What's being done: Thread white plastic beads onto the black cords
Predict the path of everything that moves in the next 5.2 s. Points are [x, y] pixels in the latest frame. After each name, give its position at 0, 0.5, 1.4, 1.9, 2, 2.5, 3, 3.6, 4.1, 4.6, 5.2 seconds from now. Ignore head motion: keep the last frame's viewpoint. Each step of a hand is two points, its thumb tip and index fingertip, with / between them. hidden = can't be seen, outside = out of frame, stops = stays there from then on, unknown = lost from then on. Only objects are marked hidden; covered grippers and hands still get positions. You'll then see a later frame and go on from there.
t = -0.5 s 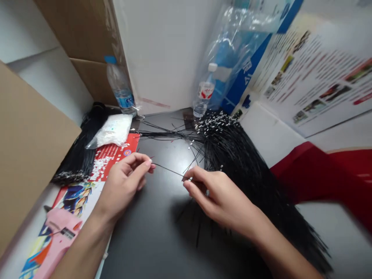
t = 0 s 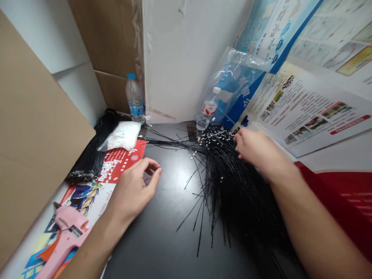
thin black cord: hidden hidden hidden hidden hidden [185, 147] [182, 178] [178, 181] stops
left hand: [160, 168]/[159, 170] [122, 161]/[125, 164] [111, 159]/[117, 161] [114, 176]/[117, 176] [114, 176]/[118, 179] [161, 170]/[159, 169] [182, 177]/[177, 177] [181, 178]/[177, 178] [179, 179]/[176, 180] stops
right hand: [239, 137]/[238, 142] [190, 157]/[195, 157] [183, 134]/[187, 135] [226, 73]/[216, 77] unknown

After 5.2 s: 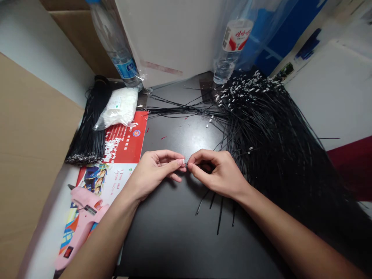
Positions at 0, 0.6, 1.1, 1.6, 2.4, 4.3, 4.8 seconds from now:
thin black cord: [187, 164] [187, 164] [187, 165] [188, 165] [178, 146] hidden hidden
small white plastic bead: hidden hidden hidden hidden hidden [135, 135] [158, 143]
left hand: [190, 162]/[186, 160] [190, 163]/[187, 162] [190, 163]/[188, 163] [189, 163]/[188, 163] [155, 140]/[154, 140] [138, 134]/[140, 133] [161, 144]/[162, 137]
right hand: [190, 166]/[187, 169] [190, 166]/[188, 169] [190, 166]/[189, 168] [188, 167]/[189, 170] [203, 154]/[203, 155] unknown

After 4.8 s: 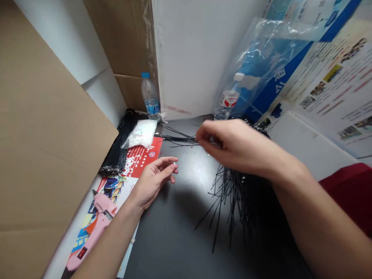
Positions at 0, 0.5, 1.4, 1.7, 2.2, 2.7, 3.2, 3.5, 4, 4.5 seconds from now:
thin black cord: [196, 140] [224, 143] [191, 179] [192, 178] [191, 179] [192, 178] [193, 182] [192, 184] stops
small white plastic bead: [176, 164] [174, 167] [186, 177] [187, 176] [187, 177] [184, 176] [191, 181] [190, 184] stops
left hand: [178, 166]/[177, 161] [176, 166]/[174, 162] [187, 177]/[188, 177] [190, 177]/[186, 174] [189, 178]/[187, 175] [187, 176]/[185, 173] [186, 180]/[190, 181] [190, 184]/[187, 177] stops
right hand: [204, 141]/[202, 144] [244, 146]/[238, 142] [193, 181]/[191, 183] [195, 180]/[193, 182] [193, 182]/[191, 183] [198, 181]/[192, 180] [196, 183]/[193, 186] [195, 185]/[194, 188] [194, 186]/[193, 190] [195, 187]/[194, 191]

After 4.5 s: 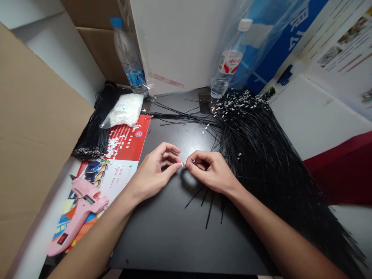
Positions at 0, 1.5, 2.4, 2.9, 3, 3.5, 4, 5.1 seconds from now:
left hand: [183, 163]/[179, 154] [184, 163]/[178, 158] [182, 160]/[172, 160] [183, 159]/[166, 162] [184, 160]/[167, 162] [186, 158]/[166, 162] [188, 159]/[168, 159] [186, 159]/[168, 164]
right hand: [186, 165]/[186, 169] [186, 166]/[187, 170] [185, 164]/[185, 167] [185, 163]/[186, 164] stops

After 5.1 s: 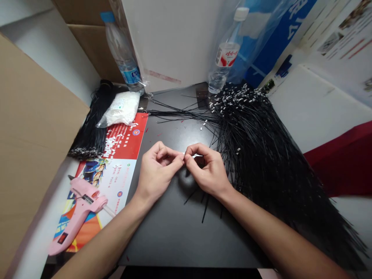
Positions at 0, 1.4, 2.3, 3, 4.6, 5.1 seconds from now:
thin black cord: [185, 155] [187, 157] [187, 159] [184, 155] [180, 147] hidden
left hand: [183, 156]/[166, 161] [188, 157]/[186, 156] [187, 158]/[188, 159] [186, 152]/[183, 152] [151, 133]/[148, 134] [69, 111]/[90, 115]
right hand: [183, 158]/[186, 161] [185, 158]/[187, 162] [185, 160]/[186, 164] [184, 157]/[183, 159] [204, 181]/[208, 188] [279, 100]/[289, 106]

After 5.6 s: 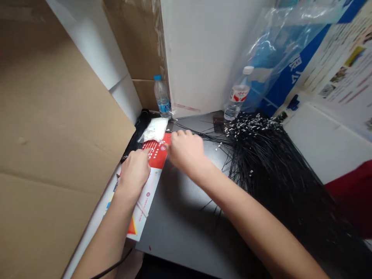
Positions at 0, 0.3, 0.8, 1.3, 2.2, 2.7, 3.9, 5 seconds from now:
thin black cord: hidden hidden hidden [211, 93] [202, 175] [201, 175] [205, 177] [207, 186]
small white plastic bead: hidden hidden hidden [170, 157] [200, 172] [199, 173] [203, 175] [206, 185]
left hand: [146, 159]/[152, 156] [147, 157]/[150, 159] [154, 156]/[155, 156] [172, 157]/[170, 151] [202, 174]/[199, 173] [203, 175]/[196, 171] [206, 176]/[197, 175] [208, 185]/[206, 184]
right hand: [167, 146]/[174, 144] [191, 148]/[191, 146] [183, 138]/[182, 140] [226, 100]/[232, 120] [201, 175]/[199, 178] [200, 176]/[200, 180] [204, 179]/[204, 181] [207, 187]/[208, 190]

